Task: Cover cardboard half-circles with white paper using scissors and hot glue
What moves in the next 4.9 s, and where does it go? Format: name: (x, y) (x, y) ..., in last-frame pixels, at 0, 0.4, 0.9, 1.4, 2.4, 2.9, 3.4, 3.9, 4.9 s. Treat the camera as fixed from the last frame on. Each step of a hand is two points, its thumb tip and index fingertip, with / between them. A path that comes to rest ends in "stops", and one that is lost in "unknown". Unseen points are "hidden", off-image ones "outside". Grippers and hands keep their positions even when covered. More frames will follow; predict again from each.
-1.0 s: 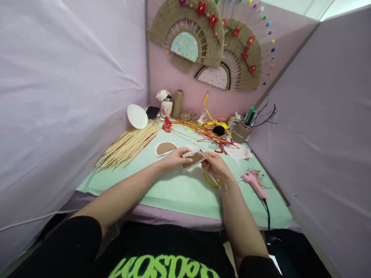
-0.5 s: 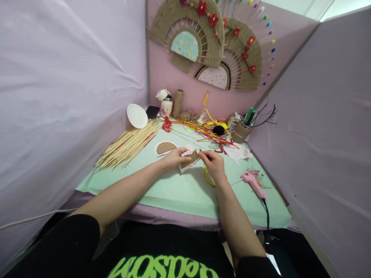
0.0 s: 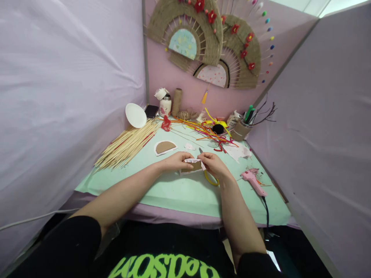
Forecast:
smaller paper-backed cardboard half-circle: (192, 166) (190, 164) (190, 163) (191, 164) (188, 159) (189, 161) (187, 163) (186, 165) (195, 154)
left hand: (193, 168)/(193, 165) (192, 165)/(192, 162) (193, 163)/(194, 159) (192, 164)/(193, 158) (193, 157)/(192, 150) (194, 160)/(194, 151) (194, 154)/(191, 160) (193, 154)/(190, 159) (190, 143)/(193, 155)
right hand: (197, 156)/(199, 160) (196, 155)/(198, 160) (200, 151)/(199, 160) (198, 151)/(198, 160) (203, 149)/(200, 157) (199, 152)/(197, 157) (196, 153)/(196, 158) (195, 153)/(195, 161) (206, 148)/(204, 154)

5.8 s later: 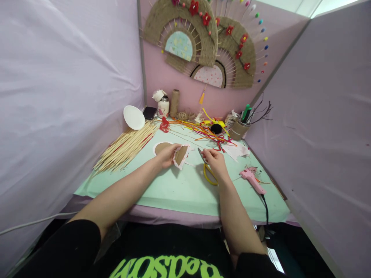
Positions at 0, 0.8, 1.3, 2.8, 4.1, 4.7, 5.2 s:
smaller paper-backed cardboard half-circle: (181, 156) (175, 149) (169, 151) (170, 152) (172, 144) stops
red and yellow handled scissors: (208, 168) (210, 160) (199, 156) (209, 155) (196, 161) stops
left hand: (183, 144)/(186, 149) (174, 139)/(178, 141) (175, 144)/(178, 142) (176, 145)/(179, 144) (170, 145)/(174, 137) stops
right hand: (204, 149)/(201, 155) (211, 162)/(213, 163) (197, 162)/(201, 153) (204, 156)/(209, 155) (196, 164)/(198, 157) (196, 166)/(197, 158) (195, 167)/(197, 160)

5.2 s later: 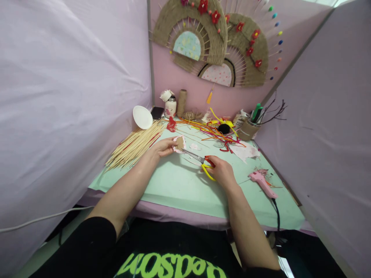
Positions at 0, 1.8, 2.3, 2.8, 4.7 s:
smaller paper-backed cardboard half-circle: (179, 144) (191, 140) (190, 150) (191, 150) (200, 159)
red and yellow handled scissors: (203, 163) (228, 164) stops
right hand: (202, 167)/(204, 160) (187, 147)/(191, 145) (199, 139)/(195, 142) (200, 138)/(198, 144) (200, 148)/(208, 141)

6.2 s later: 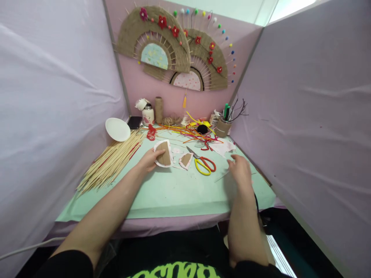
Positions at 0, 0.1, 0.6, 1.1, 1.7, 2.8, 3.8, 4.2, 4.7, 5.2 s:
larger paper-backed cardboard half-circle: (163, 154) (163, 155) (160, 151) (166, 156) (170, 160) (169, 159) (168, 158) (168, 157) (166, 154) (164, 153)
pink hot glue gun: hidden (235, 168) (237, 160) (191, 160) (190, 161) (189, 162) (189, 162) (188, 162) (186, 162) (185, 164)
left hand: (166, 150)/(166, 148) (166, 150)/(166, 148) (163, 147)/(162, 145) (169, 152)/(170, 149) (171, 153)/(173, 152) (171, 153)/(173, 152) (170, 152)/(172, 151) (169, 151)/(171, 149) (166, 149)/(168, 147) (165, 148)/(166, 147)
right hand: (229, 159)/(229, 156) (236, 167)/(238, 167) (235, 163)/(237, 161) (193, 164)/(186, 164) (191, 166)/(185, 163) (191, 166)/(186, 166) (190, 167)/(185, 167) (189, 167)/(184, 168) (188, 169)/(184, 171) (187, 170)/(183, 173)

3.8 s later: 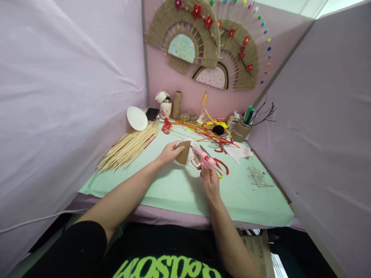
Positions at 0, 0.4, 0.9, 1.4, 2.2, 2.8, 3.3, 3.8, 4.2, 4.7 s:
larger paper-backed cardboard half-circle: (183, 153) (182, 151) (181, 149) (180, 147) (178, 144) (176, 142) (175, 141) (173, 139) (176, 141) (182, 144)
pink hot glue gun: (205, 160) (204, 160) (202, 160) (200, 161) (198, 162) (197, 162) (197, 162) (201, 163) (246, 174) (247, 180)
left hand: (185, 147)/(187, 146) (184, 146)/(186, 144) (182, 144)/(184, 142) (181, 142)/(182, 141) (177, 139)/(179, 138) (175, 137)/(176, 135) (174, 136)/(175, 135) (171, 134)/(172, 132) (174, 135)/(176, 133) (181, 142)/(183, 138)
right hand: (205, 165)/(199, 164) (204, 166)/(198, 165) (202, 167)/(196, 168) (201, 168)/(195, 170) (200, 168)/(194, 172) (198, 168)/(194, 172) (198, 169)/(193, 171) (203, 167)/(198, 168) (246, 176)/(248, 175) (196, 146)/(193, 150)

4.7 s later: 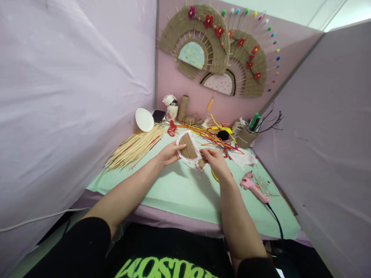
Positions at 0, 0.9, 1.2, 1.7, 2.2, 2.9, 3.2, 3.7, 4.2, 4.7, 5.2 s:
larger paper-backed cardboard half-circle: (188, 147) (189, 154) (189, 153) (187, 151) (186, 150) (191, 161) (193, 162) (193, 161) (191, 159) (190, 157) (189, 153)
left hand: (187, 145)/(190, 141) (193, 153)/(192, 147) (192, 151)/(191, 146) (191, 150)/(189, 145) (190, 148)/(188, 143) (194, 160)/(194, 154) (195, 161)/(195, 155) (196, 159)/(194, 153) (194, 157)/(192, 151) (194, 155)/(191, 149) (191, 152)/(188, 146)
right hand: (202, 149)/(199, 153) (194, 150)/(195, 157) (203, 146)/(196, 154) (194, 151)/(195, 160) (196, 150)/(195, 161) (198, 150)/(198, 157) (205, 146)/(200, 155) (205, 147)/(198, 156) (198, 150)/(198, 160) stops

